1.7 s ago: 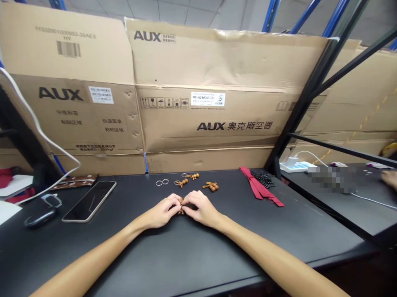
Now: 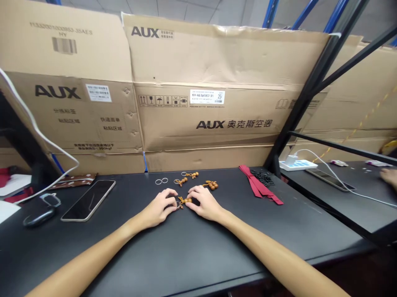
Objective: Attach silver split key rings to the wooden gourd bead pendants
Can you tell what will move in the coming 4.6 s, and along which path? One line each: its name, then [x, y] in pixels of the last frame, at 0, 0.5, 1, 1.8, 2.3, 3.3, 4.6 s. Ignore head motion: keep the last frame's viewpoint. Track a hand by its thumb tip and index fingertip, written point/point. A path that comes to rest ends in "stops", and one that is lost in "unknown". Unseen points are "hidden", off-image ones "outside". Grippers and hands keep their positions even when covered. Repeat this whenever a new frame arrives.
wooden gourd bead pendant: [184, 201] [183, 202] [183, 204] [186, 200] [183, 204] [185, 201] [183, 178]
silver split key ring: [179, 205] hidden hidden [179, 202] [179, 202] [178, 202] [188, 182]
left hand: [175, 206]/[175, 210] [176, 206]/[175, 210] [176, 207]/[176, 210] [177, 207]/[178, 212] [178, 209]/[177, 212] [176, 206]/[176, 206] [177, 209]/[176, 194]
right hand: [187, 204]/[188, 201] [185, 205]/[185, 203] [184, 207]/[184, 205] [187, 202]/[189, 201] [185, 208]/[184, 206] [189, 202]/[189, 197] [186, 206]/[187, 191]

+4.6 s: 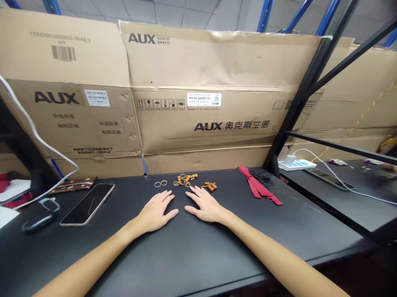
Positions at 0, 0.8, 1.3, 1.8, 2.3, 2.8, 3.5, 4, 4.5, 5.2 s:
silver split key ring: [157, 184] [157, 184] [158, 185] [165, 192] [175, 201] [175, 201] [175, 202] [174, 203] [180, 205] [181, 206]
wooden gourd bead pendant: [209, 188] [209, 188] [209, 188] hidden hidden hidden [199, 196] [187, 201] [184, 205] [185, 209]
left hand: [177, 211]/[175, 197] [177, 211]/[175, 197] [171, 203]/[168, 191] [168, 202]/[169, 194] [174, 210]/[178, 204] [174, 210]/[179, 205] [173, 207]/[176, 207] [172, 204]/[172, 210] [180, 204]/[179, 211] [180, 206]/[179, 213]

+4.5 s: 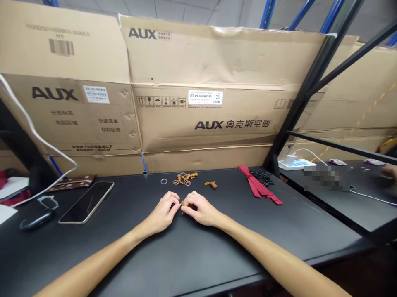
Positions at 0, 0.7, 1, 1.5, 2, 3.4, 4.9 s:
right hand: [183, 208]/[187, 213] [186, 207]/[191, 214] [186, 208]/[191, 214] [186, 209]/[192, 214] [186, 206]/[191, 207] [184, 209]/[186, 211] [188, 202]/[189, 204]

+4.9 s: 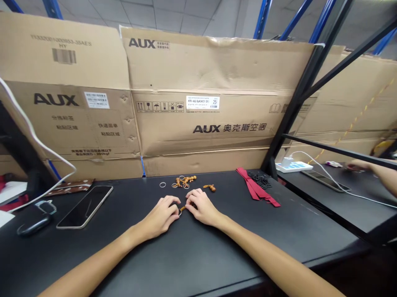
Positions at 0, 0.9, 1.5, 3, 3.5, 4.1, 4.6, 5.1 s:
silver split key ring: [179, 212] [183, 189] stops
wooden gourd bead pendant: [184, 208] [190, 184] stops
silver split key ring: [163, 185] [163, 185] [163, 185] [174, 210] [175, 209] [175, 209] [176, 210] [178, 210]
wooden gourd bead pendant: [210, 187] [210, 187] [210, 187] [190, 212] [190, 215] [192, 219] [187, 212] [182, 212]
left hand: [176, 213]/[176, 218] [175, 210]/[171, 197] [175, 211]/[171, 197] [173, 210]/[173, 217] [172, 208]/[172, 215] [173, 208]/[172, 215] [174, 209]/[174, 216] [177, 207]/[175, 216]
right hand: [187, 205]/[188, 208] [185, 214]/[184, 197] [185, 215]/[183, 197] [191, 207]/[184, 208] [191, 212]/[187, 213] [196, 218]/[191, 219] [190, 209]/[191, 213] [186, 209]/[187, 211]

